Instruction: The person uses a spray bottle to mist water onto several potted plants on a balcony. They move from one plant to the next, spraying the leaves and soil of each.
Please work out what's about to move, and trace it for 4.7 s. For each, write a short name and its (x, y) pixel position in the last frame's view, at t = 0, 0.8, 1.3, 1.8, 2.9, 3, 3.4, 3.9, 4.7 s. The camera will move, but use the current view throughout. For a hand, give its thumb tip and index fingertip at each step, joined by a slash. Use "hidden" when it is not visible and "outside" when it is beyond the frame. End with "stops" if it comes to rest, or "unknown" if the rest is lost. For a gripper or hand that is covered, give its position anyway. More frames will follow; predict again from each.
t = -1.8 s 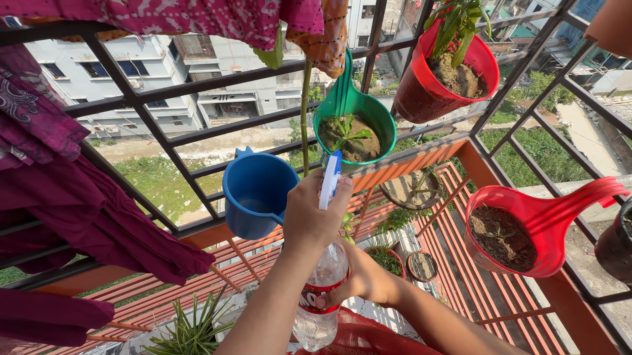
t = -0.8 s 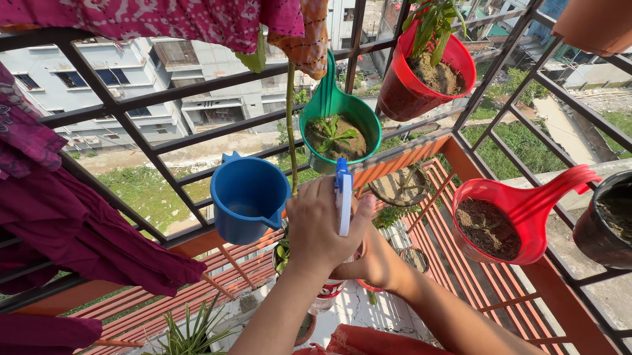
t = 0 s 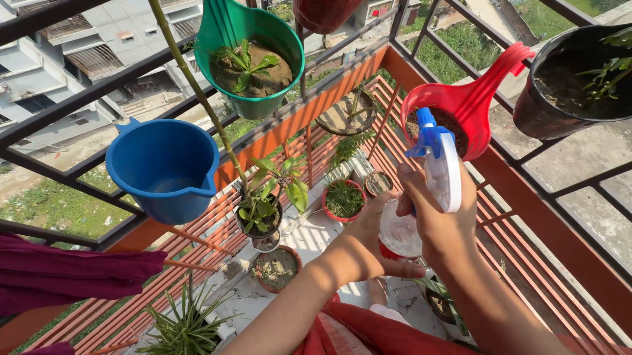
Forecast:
clear spray bottle with red label and blue-white nozzle: (413, 210) (469, 229) (446, 200) (448, 174) (432, 169) (429, 170) (425, 179) (425, 177) (424, 214)
left hand: (421, 282)/(396, 194) (483, 242)/(472, 219) (459, 213)/(456, 196) (414, 129)/(429, 123) (382, 73)/(377, 72) (379, 79)/(378, 64) (378, 61)/(386, 39) (416, 72)/(408, 55) (432, 195)/(435, 204)
right hand: (403, 174)/(411, 161) (445, 162)/(454, 166) (433, 138)/(438, 146) (464, 152)/(472, 145) (437, 155)/(447, 143) (435, 155)/(445, 142) (427, 163)/(433, 155) (432, 159)/(443, 147) (418, 145)/(429, 163)

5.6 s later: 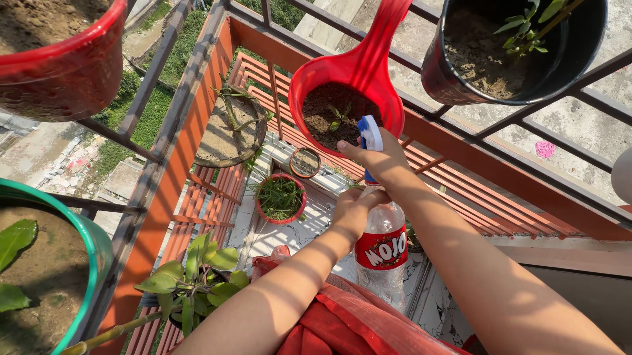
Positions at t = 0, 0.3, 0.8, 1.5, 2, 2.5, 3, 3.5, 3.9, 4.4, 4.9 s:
clear spray bottle with red label and blue-white nozzle: (380, 219) (382, 218) (389, 223) (384, 222) (385, 220) (385, 223) (380, 225) (321, 201) (313, 189) (324, 185) (325, 182)
left hand: (382, 193)/(385, 196) (383, 192)/(386, 197) (385, 195)/(391, 202) (383, 194)/(387, 201) (386, 193)/(388, 202) (387, 195)/(390, 201) (382, 201)/(380, 202) (312, 176)/(321, 181) (300, 165)/(312, 171) (310, 162)/(322, 168) (313, 159)/(324, 165)
right hand: (340, 145)/(360, 145) (342, 149)/(361, 152) (339, 163)/(356, 159) (350, 162)/(364, 157) (349, 163)/(362, 154) (353, 164)/(363, 159) (346, 166)/(358, 161) (268, 152)/(281, 148) (254, 147)/(267, 143) (263, 146)/(273, 138) (258, 137)/(278, 138)

